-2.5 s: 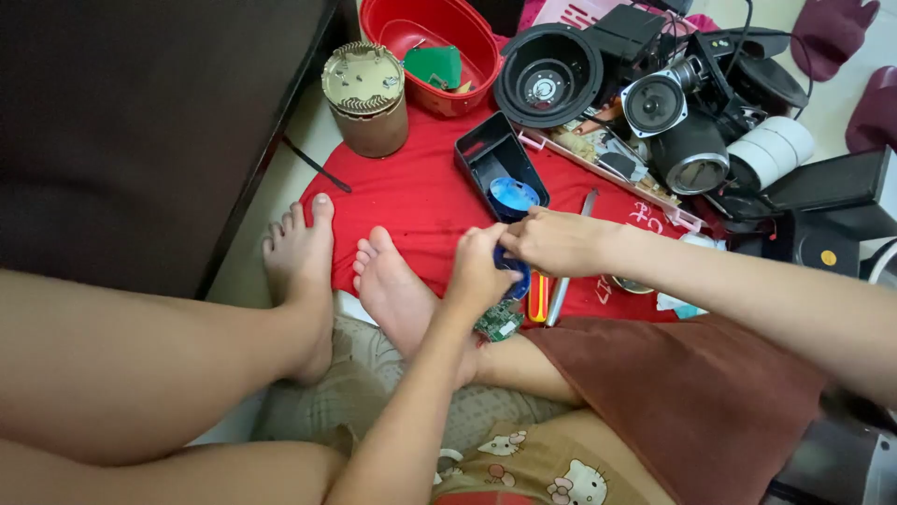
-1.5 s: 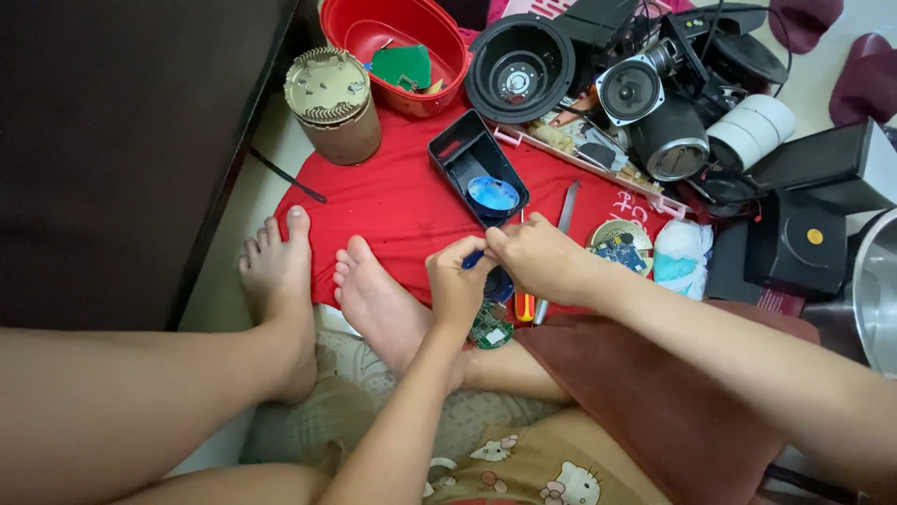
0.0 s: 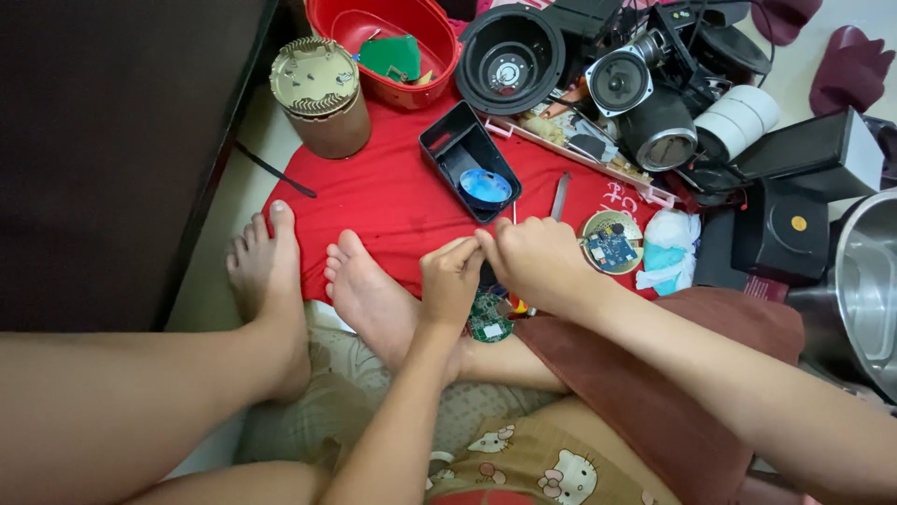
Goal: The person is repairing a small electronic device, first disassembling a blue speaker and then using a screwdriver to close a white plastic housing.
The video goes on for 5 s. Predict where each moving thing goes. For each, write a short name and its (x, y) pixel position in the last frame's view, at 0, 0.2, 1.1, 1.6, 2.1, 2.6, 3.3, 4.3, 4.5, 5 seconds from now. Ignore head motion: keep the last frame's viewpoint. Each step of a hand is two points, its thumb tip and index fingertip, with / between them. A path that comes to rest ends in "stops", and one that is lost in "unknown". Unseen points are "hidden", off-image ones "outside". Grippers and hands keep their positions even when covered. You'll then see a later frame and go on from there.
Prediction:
right hand: (483, 241)/(513, 245) (485, 242)/(508, 246) (469, 246)/(482, 236) (477, 245)/(482, 238) (479, 241)/(511, 256) (483, 233)/(481, 236) (497, 246)/(498, 247) (488, 240)/(491, 239) (491, 237)/(487, 243) (487, 242)/(486, 233)

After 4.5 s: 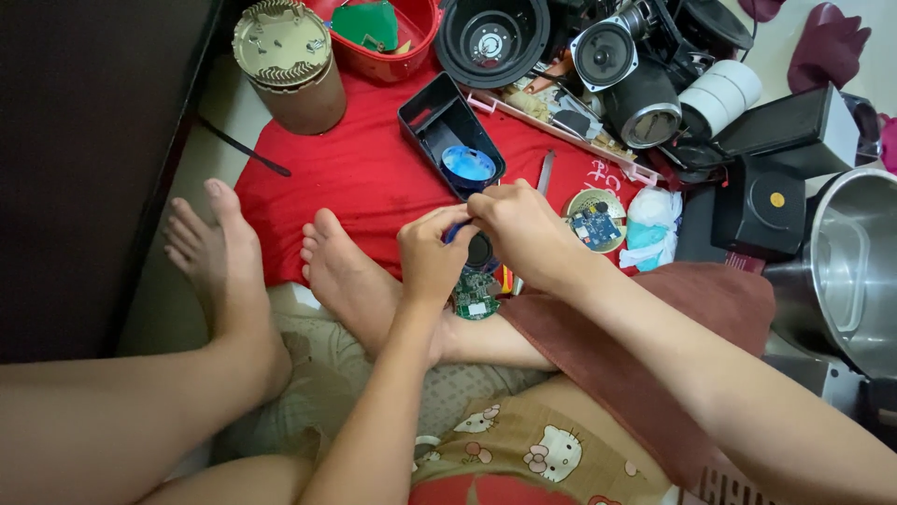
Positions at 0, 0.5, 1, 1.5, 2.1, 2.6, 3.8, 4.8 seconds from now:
blue speaker with attached circuit board: (475, 245) (474, 244) (474, 243) (473, 245) (470, 244) (464, 243) (474, 235) (464, 220)
small black screwdriver: hidden hidden hidden hidden hidden hidden (607, 225) (563, 212)
left hand: (479, 225)/(477, 213) (479, 224)/(475, 217) (472, 223)/(473, 215) (474, 226)/(473, 207) (476, 223)/(473, 213) (462, 224)/(467, 218) (465, 206)/(466, 204) (442, 170)/(462, 189)
right hand: (478, 215)/(474, 221) (474, 220)/(472, 212) (472, 219)/(469, 216) (473, 218)/(468, 211) (473, 215)/(462, 215) (467, 221)/(460, 225) (613, 226)/(611, 221) (563, 211)/(555, 218)

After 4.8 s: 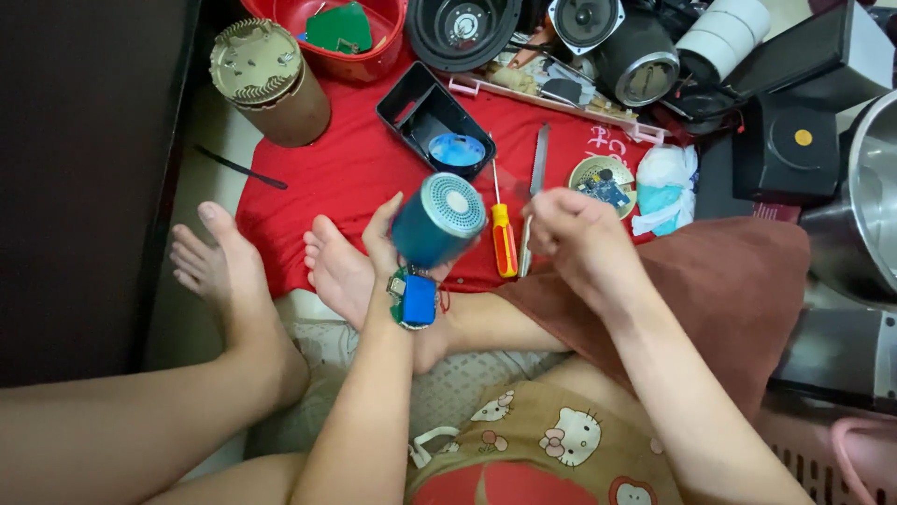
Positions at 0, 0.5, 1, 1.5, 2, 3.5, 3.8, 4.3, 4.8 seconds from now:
blue speaker with attached circuit board: (437, 222) (468, 209) (481, 235) (505, 229) (531, 218) (540, 220) (540, 221) (536, 221) (543, 224)
small black screwdriver: (534, 201) (521, 176) (522, 209) (554, 193) hidden hidden hidden hidden hidden
left hand: (405, 175)/(432, 190) (444, 184)/(461, 170) (420, 176)/(486, 173) (438, 156)/(491, 165) (507, 174)/(516, 176) (498, 181)/(516, 173) (499, 181)/(515, 177) (494, 181)/(514, 176) (506, 189)/(518, 178)
right hand: (534, 200)/(526, 208) (478, 204)/(509, 207) (445, 251)/(516, 231) (523, 199)/(537, 207) (560, 198)/(540, 204) (562, 204)/(535, 206) stops

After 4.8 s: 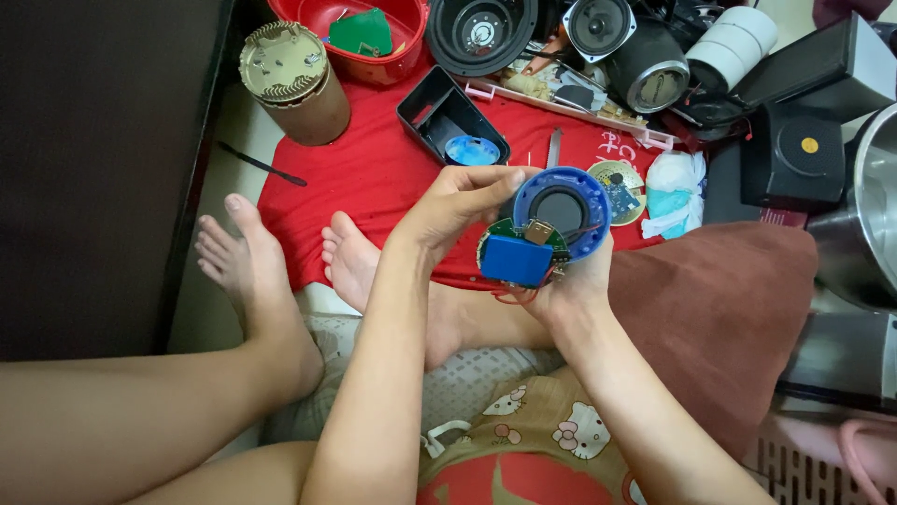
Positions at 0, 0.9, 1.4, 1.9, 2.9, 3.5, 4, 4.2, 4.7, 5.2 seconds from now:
blue speaker with attached circuit board: (558, 215) (578, 213) (592, 223) (585, 220) (564, 240) (565, 219) (569, 222) (574, 222) (569, 208) (566, 211)
left hand: (522, 178)/(533, 169) (536, 177)/(553, 172) (554, 181)/(566, 172) (546, 181)/(559, 169) (558, 192)/(549, 192) (549, 164)/(542, 196) (549, 163)/(544, 193) (548, 166)/(546, 190) (536, 161)/(534, 189) (573, 208)/(565, 201)
right hand: (578, 193)/(544, 194) (607, 195)/(570, 190) (616, 201)/(578, 195) (606, 201)/(577, 201) (575, 197)/(546, 199) (585, 192)/(557, 195) (589, 199)/(560, 200) (593, 201)/(562, 201) (595, 208)/(564, 208) (598, 201)/(567, 204)

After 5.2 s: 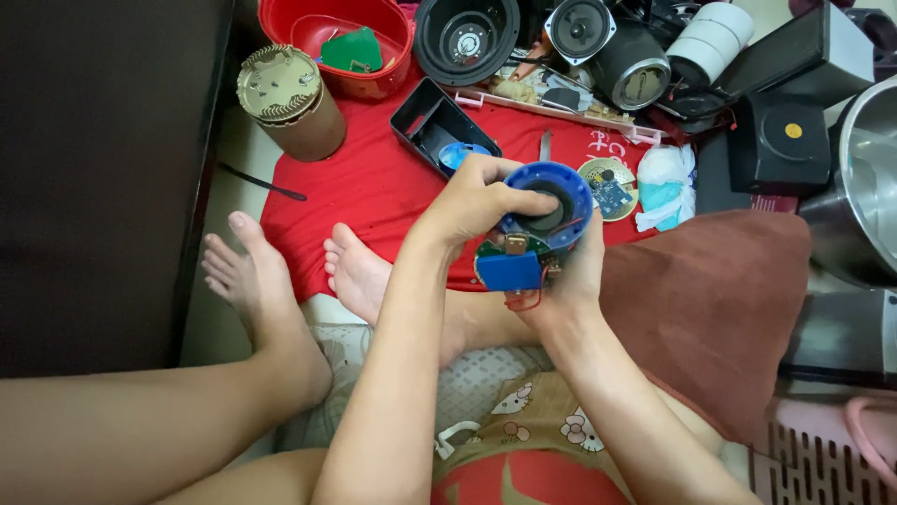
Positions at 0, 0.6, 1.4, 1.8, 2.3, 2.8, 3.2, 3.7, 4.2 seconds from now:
blue speaker with attached circuit board: (547, 206) (552, 201) (501, 231) (493, 229) (493, 226) (492, 228) (477, 254) (464, 269) (460, 255)
small black screwdriver: hidden hidden (552, 192) (519, 210) (548, 239) (538, 222) hidden hidden hidden
left hand: (552, 203)/(545, 196) (553, 169)/(551, 177) (528, 224)/(507, 215) (515, 217)/(493, 203) (515, 212)/(497, 189) (514, 224)/(488, 190) (494, 250)/(460, 220) (472, 262)/(441, 247) (469, 240)/(430, 225)
right hand: (577, 195)/(547, 199) (577, 193)/(539, 198) (559, 195)/(545, 229) (534, 205)/(523, 235) (539, 220)/(534, 243) (521, 212)/(531, 237) (502, 228)/(511, 245) (479, 243)/(492, 246) (467, 220)/(485, 242)

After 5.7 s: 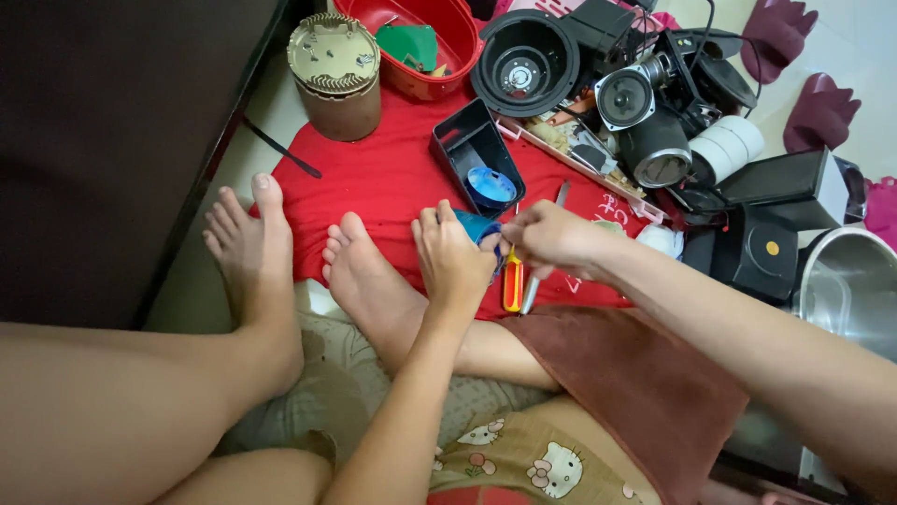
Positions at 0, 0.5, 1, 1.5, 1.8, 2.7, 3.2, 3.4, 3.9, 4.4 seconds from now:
blue speaker with attached circuit board: (482, 237) (487, 258) (487, 291) (471, 270) (458, 283) (472, 281) (476, 275) (478, 267) (479, 239) (402, 251)
left hand: (496, 237)/(446, 205) (496, 256)/(450, 222) (496, 282)/(462, 261) (480, 267)/(448, 250) (460, 249)/(457, 226) (464, 229)/(475, 254) (462, 237)/(470, 236) (470, 240)/(469, 241) (487, 268)/(472, 222) (386, 290)/(397, 228)
right hand: (508, 228)/(501, 245) (522, 266)/(523, 254) (535, 262)/(527, 258) (476, 247)/(482, 237) (456, 242)/(461, 219) (470, 241)/(482, 242) (465, 245)/(473, 237) (464, 241)/(484, 237) (474, 203)/(497, 213) (405, 210)/(419, 225)

